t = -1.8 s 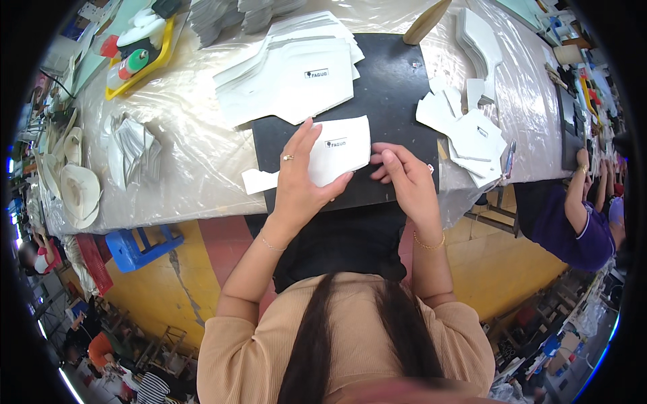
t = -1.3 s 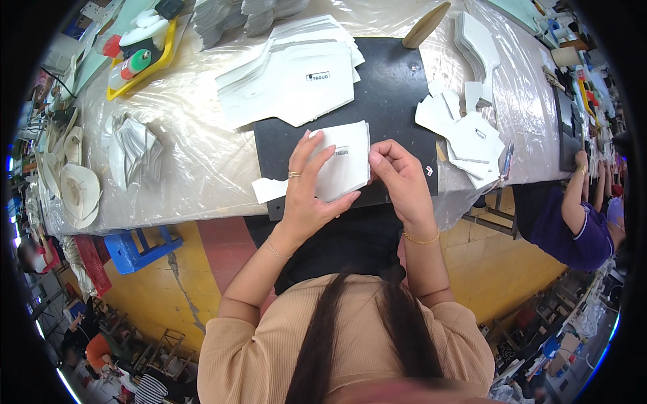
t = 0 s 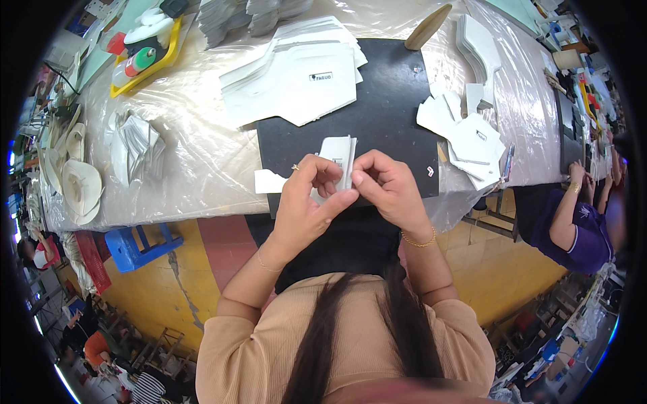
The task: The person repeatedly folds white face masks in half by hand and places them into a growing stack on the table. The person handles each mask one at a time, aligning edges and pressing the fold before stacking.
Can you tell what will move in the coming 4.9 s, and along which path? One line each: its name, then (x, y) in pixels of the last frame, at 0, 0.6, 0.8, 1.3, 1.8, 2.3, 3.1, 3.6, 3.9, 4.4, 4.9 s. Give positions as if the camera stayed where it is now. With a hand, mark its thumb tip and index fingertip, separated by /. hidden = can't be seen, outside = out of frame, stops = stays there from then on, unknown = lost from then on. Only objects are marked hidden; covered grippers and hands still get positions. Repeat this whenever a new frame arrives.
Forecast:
white cut panel with FAGUO label: (336, 164) (352, 167) (361, 166) (354, 172) (352, 176) (354, 175) stops
left hand: (351, 193)/(337, 173) (330, 169)/(323, 181) (347, 174)/(335, 182) (346, 192)/(344, 178) (346, 218)/(340, 177) (354, 215)/(349, 175) (342, 212)/(357, 176) (343, 211)/(357, 177) (351, 204)/(369, 173) (350, 205)/(369, 173) (344, 202)/(368, 173)
right hand: (352, 174)/(353, 177) (397, 152)/(400, 140) (429, 151)/(422, 146) (371, 168)/(378, 161) (374, 169)/(378, 165) (376, 172)/(378, 166) (380, 173)/(387, 166) (380, 172)/(387, 164) (380, 173)/(385, 159) (379, 195)/(376, 162) (373, 219)/(374, 181)

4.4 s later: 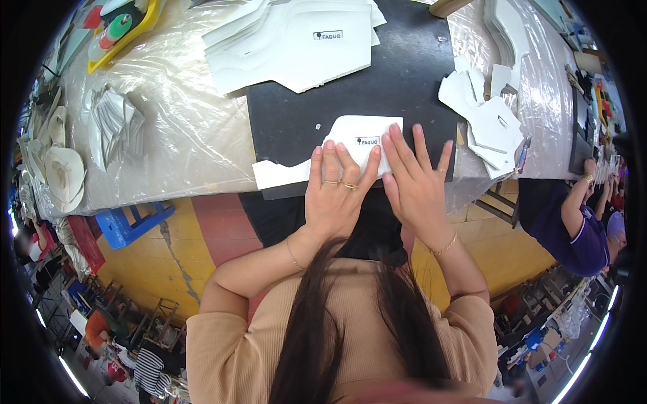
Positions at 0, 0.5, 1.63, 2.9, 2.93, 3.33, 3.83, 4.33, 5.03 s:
white cut panel with FAGUO label: (361, 149) (363, 149) (363, 148) (497, 133) stops
white cut panel with FAGUO label: (316, 46) (316, 46) (316, 46) (387, 146) (388, 150) (399, 175) (344, 127) (341, 129) (353, 128)
left hand: (352, 182)/(378, 150) (346, 178)/(376, 148) (352, 169)/(359, 129) (360, 189)/(323, 161) (359, 194)/(319, 169) (363, 217)/(309, 207) (352, 179)/(359, 132) (363, 178)/(372, 133) (348, 154)/(352, 132)
right hand: (387, 174)/(386, 137) (378, 199)/(382, 158) (378, 156)/(411, 122) (441, 162)/(417, 128) (438, 165)/(415, 132) (438, 189)/(421, 153) (381, 144)/(372, 140) (380, 144)/(369, 143) (370, 143)/(364, 137)

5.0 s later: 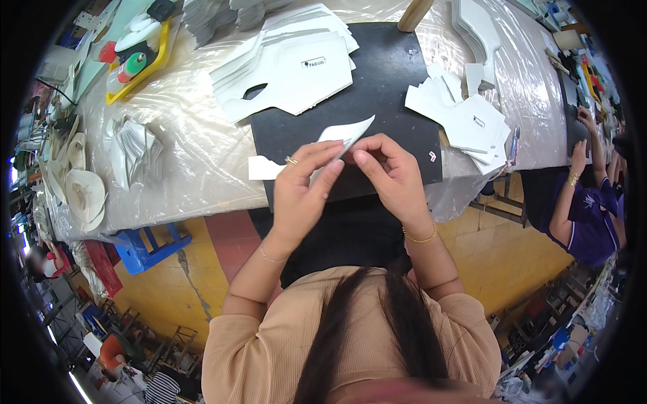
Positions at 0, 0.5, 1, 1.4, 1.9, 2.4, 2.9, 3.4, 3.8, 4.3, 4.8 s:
white cut panel with FAGUO label: (338, 141) (337, 145) (341, 143) (337, 155) (340, 150) (352, 153) (345, 160) (332, 159) (318, 160) (312, 144) (308, 148)
left hand: (338, 165)/(340, 146) (335, 158)/(336, 133) (346, 168)/(348, 150) (332, 164)/(334, 164) (351, 176)/(350, 170) (365, 186)/(361, 178) (353, 181)/(344, 178) (298, 157)/(307, 162) (282, 175)/(288, 179) (230, 169)/(266, 152) (237, 170)/(275, 154)
right hand: (356, 154)/(352, 150) (350, 150)/(350, 142) (357, 158)/(360, 153) (349, 163)/(352, 158) (361, 172)/(366, 167) (374, 181)/(382, 179) (355, 185)/(362, 177) (362, 152)/(359, 154) (305, 200)/(335, 171) (262, 186)/(263, 177) (273, 192)/(273, 181)

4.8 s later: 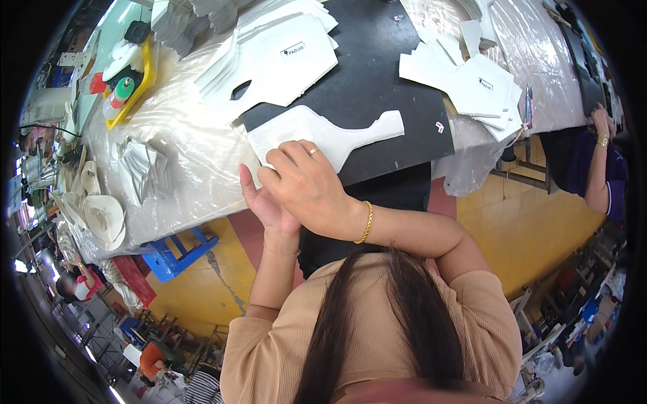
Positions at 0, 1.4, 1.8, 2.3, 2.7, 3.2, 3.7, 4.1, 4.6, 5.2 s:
white cut panel with FAGUO label: (307, 136) (311, 140) (313, 144) (325, 135) (320, 138) (329, 132) (332, 136) (334, 135) (333, 137) (337, 141)
left hand: (241, 170)/(276, 148) (300, 147)/(307, 140) (298, 145)/(304, 145) (317, 173)/(311, 146) (333, 181)/(331, 151) (340, 150)/(338, 136) (340, 152)/(337, 133) (350, 157)/(339, 130) (338, 134)/(338, 144) (319, 136)/(326, 138)
right hand: (277, 187)/(275, 177) (322, 153)/(334, 147) (336, 152)/(347, 144) (330, 191)/(337, 120) (353, 146)/(351, 143) (351, 132)/(355, 133) (352, 126)/(353, 126) (350, 127)/(359, 128) (351, 131)/(363, 128) (344, 133)/(356, 129)

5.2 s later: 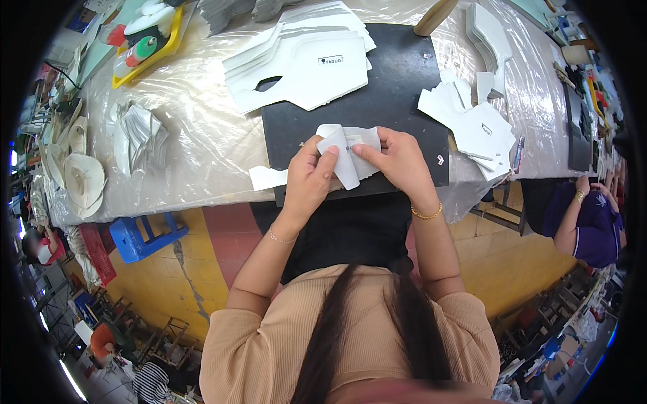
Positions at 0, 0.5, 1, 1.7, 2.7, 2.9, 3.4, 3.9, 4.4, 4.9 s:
left hand: (332, 145)/(337, 149) (291, 141)/(306, 130) (319, 141)/(326, 158) (354, 196)/(340, 152) (362, 193)/(357, 155) (361, 193)/(357, 155) (365, 192)/(363, 154) (362, 191)/(359, 158) (364, 190)/(362, 153) (359, 189)/(356, 152)
right hand: (353, 148)/(363, 146) (358, 137)/(374, 134) (368, 137)/(374, 128) (369, 144)/(374, 132) (382, 146)/(386, 132) (382, 145)/(386, 133) (380, 161)/(373, 134) (360, 158)/(349, 126) (366, 199)/(374, 152) (391, 155)/(417, 121)

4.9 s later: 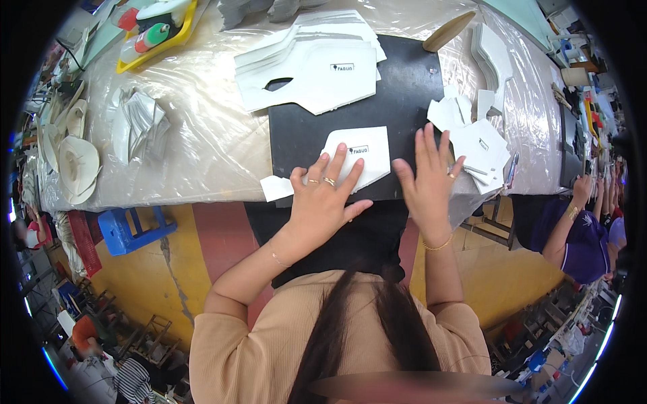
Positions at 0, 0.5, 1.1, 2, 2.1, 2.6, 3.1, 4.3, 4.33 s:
white cut panel with FAGUO label: (353, 159) (344, 167) (481, 147) stops
white cut panel with FAGUO label: (332, 76) (331, 75) (332, 77) (387, 174) (382, 174) (356, 138) (355, 139) (349, 139) (349, 139)
left hand: (358, 195)/(357, 158) (319, 103)/(290, 68) (301, 95)/(292, 86) (323, 194)/(311, 177) (317, 192)/(307, 173) (363, 192)/(364, 146) (346, 170)/(347, 160) (358, 168)/(358, 164) (360, 168)/(359, 164)
right hand: (391, 163)/(418, 132) (369, 168)/(380, 145) (484, 159)/(504, 148) (418, 178)/(407, 155) (417, 178)/(407, 156) (376, 173)/(371, 151) (363, 169)/(362, 156) (370, 165)/(372, 157) (371, 165)/(373, 157)

